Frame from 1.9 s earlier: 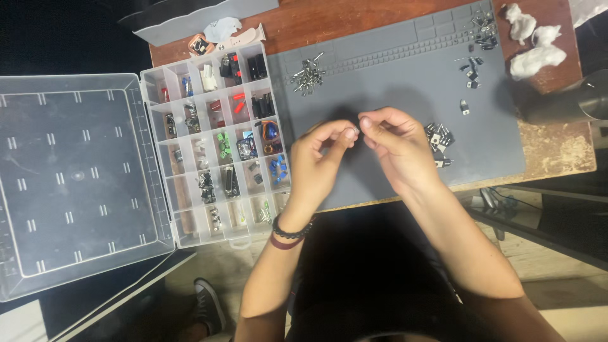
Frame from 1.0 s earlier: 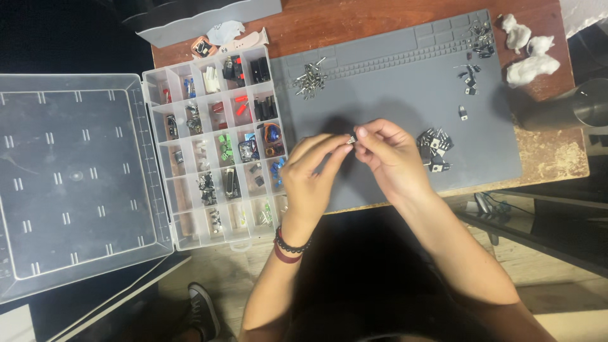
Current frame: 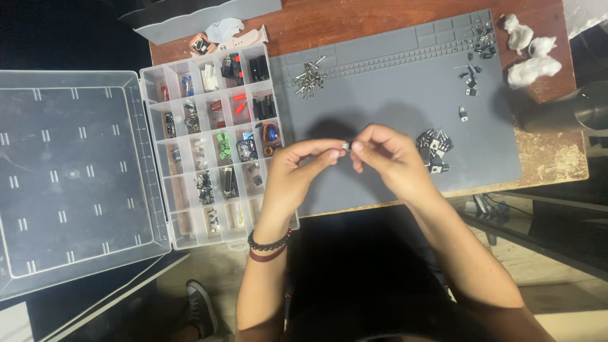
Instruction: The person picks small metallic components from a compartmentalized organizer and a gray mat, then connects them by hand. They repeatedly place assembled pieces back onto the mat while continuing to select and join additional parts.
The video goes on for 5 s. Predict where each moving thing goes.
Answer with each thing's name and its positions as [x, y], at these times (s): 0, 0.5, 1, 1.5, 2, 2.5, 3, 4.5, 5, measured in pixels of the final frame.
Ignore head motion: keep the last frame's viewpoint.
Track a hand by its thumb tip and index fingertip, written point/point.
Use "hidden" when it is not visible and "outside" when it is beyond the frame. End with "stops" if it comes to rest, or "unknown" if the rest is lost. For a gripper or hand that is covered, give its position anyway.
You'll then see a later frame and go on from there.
small black transistor with metal tab: [348, 146] [339, 147] [293, 178] hidden hidden hidden hidden hidden hidden
small black transistor with metal tab: [463, 114] [463, 114] [463, 114] [462, 114] [461, 114] [460, 114] [411, 121] [348, 150] [356, 162]
left hand: [341, 152]/[344, 144] [335, 147]/[337, 142] [283, 172]/[286, 172] [200, 182]/[196, 178] [201, 177]/[201, 178] [260, 170]/[259, 166] [355, 146]/[351, 126] [342, 154]/[342, 152] [353, 164]/[353, 160]
right hand: [354, 142]/[350, 152] [343, 148]/[339, 170] [329, 163]/[326, 167] [433, 123]/[434, 127] [488, 113]/[489, 116] [461, 119]/[468, 112] [412, 123]/[416, 115] [351, 152]/[347, 144] [361, 160]/[357, 164]

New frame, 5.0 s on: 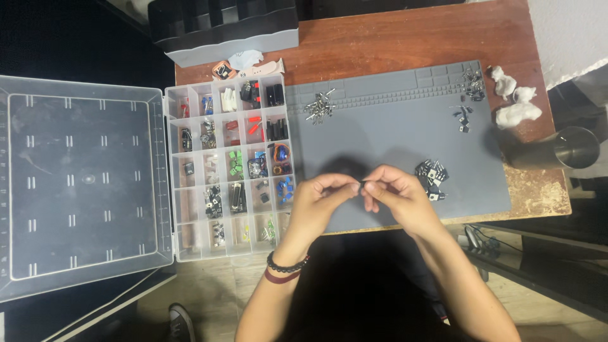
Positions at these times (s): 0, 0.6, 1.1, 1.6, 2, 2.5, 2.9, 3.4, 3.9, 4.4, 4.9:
small black transistor with metal tab: [361, 185] [366, 184] [356, 172] [353, 177] [351, 171] [351, 174] [340, 180] [332, 187] [312, 200] hidden hidden
left hand: [359, 186]/[359, 182] [362, 189]/[367, 179] [350, 174]/[353, 173] [346, 174]/[353, 174] [353, 174]/[348, 173] [351, 178]/[347, 177] [338, 182]/[338, 182] [326, 191]/[328, 186] [303, 206]/[306, 201] [226, 194]/[229, 195] [215, 201]/[213, 199]
right hand: [366, 183]/[361, 187] [367, 169]/[353, 180] [360, 173]/[353, 189] [361, 168]/[354, 194] [354, 168]/[360, 189] [352, 170]/[354, 188] [341, 173]/[346, 185] [336, 177]/[341, 195] [318, 189]/[319, 211] [331, 185]/[325, 196] [401, 164]/[398, 167]

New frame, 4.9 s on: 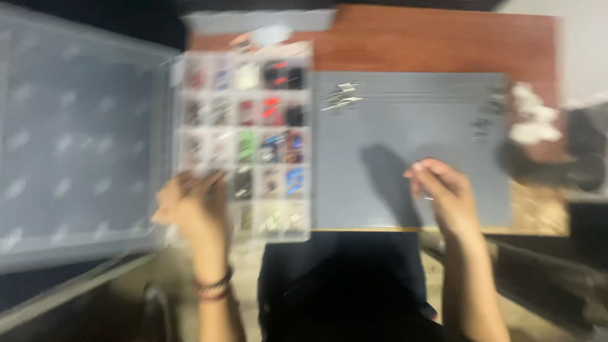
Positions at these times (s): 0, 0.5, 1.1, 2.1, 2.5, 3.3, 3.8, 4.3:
small black transistor with metal tab: hidden hidden [482, 140] [366, 174] [372, 172] [387, 166] [389, 171] [387, 162]
left hand: [221, 181]/[220, 178] [252, 178]/[249, 180] [356, 195]/[369, 193] [362, 168]/[364, 172] [370, 170]/[371, 175] [381, 163]/[382, 177] [384, 168]/[381, 168] [385, 168]/[382, 159]
right hand: [419, 166]/[414, 168] [479, 151]/[496, 138] [482, 148]/[489, 144] [367, 177]/[370, 173] [377, 167]/[375, 171] [392, 165]/[385, 155] [386, 174]/[386, 164] [389, 166]/[388, 158]

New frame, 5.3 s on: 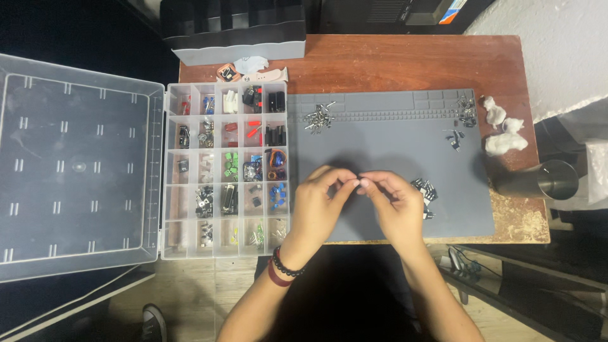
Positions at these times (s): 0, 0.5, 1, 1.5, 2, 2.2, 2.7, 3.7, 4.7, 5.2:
left hand: [357, 181]/[355, 180] [360, 181]/[359, 178] [362, 181]/[361, 178] [351, 179]/[352, 178] [360, 181]/[361, 177] [359, 180]/[363, 174] [357, 180]/[358, 176] [346, 187]/[347, 186] [205, 194]/[202, 189] [239, 185]/[233, 179]
right hand: [362, 181]/[359, 175] [368, 180]/[368, 180] [368, 183]/[366, 177] [359, 183]/[358, 177] [369, 180]/[364, 181] [371, 177]/[364, 184] [368, 180]/[364, 185] [354, 187]/[350, 192] [451, 177]/[451, 184] [461, 189]/[475, 170]

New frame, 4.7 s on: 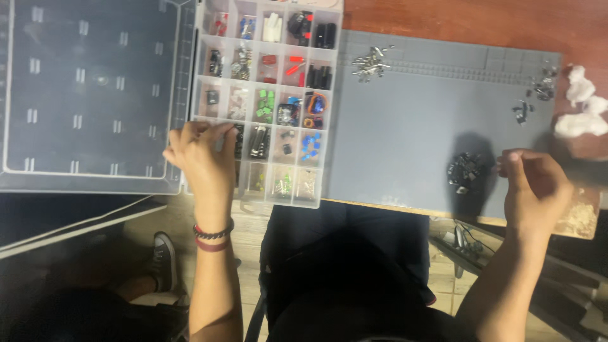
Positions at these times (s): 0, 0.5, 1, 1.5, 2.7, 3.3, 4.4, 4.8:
small black transistor with metal tab: [521, 118] [521, 118] [521, 118] [526, 124] [396, 135] [403, 149] [418, 151] [415, 144]
left hand: [235, 131]/[232, 125] [278, 125]/[272, 118] [422, 169]/[423, 164] [422, 170]/[425, 163] [394, 135]/[391, 133] [402, 148]/[405, 144] [417, 147]/[418, 151] [417, 148]/[408, 138]
right hand: [513, 152]/[509, 159] [521, 167]/[543, 148] [523, 127]/[542, 125] [525, 127]/[528, 129] [402, 137]/[400, 139] [410, 149]/[403, 153] [425, 148]/[417, 152] [411, 149]/[421, 139]

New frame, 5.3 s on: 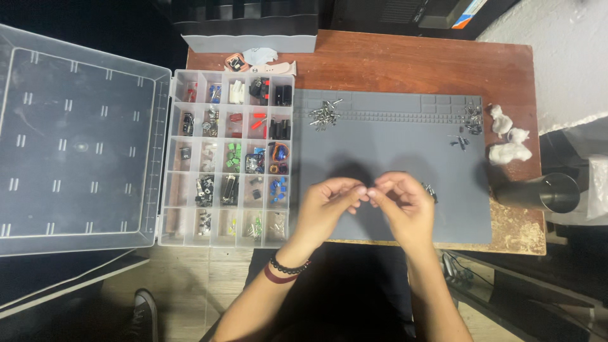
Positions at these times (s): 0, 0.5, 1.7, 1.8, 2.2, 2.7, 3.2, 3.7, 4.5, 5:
small black electronic component: [465, 141] [465, 141] [465, 141] [465, 141] [465, 141] [465, 141] [465, 141] [465, 141] [392, 168] [344, 186]
left hand: [365, 190]/[365, 189] [359, 190]/[361, 187] [360, 196]/[363, 193] [359, 192]/[361, 189] [355, 189]/[358, 190] [265, 179]/[264, 180] [197, 184]/[197, 182] [203, 189]/[196, 190] [305, 198]/[305, 191] [340, 191]/[345, 183]
right hand: [370, 190]/[375, 183] [369, 185]/[362, 199] [371, 181]/[364, 204] [373, 181]/[357, 193] [365, 189]/[355, 196] [381, 182]/[375, 180] [430, 174]/[434, 198] [471, 165]/[472, 161] [471, 158]/[471, 163] [347, 187]/[346, 191]

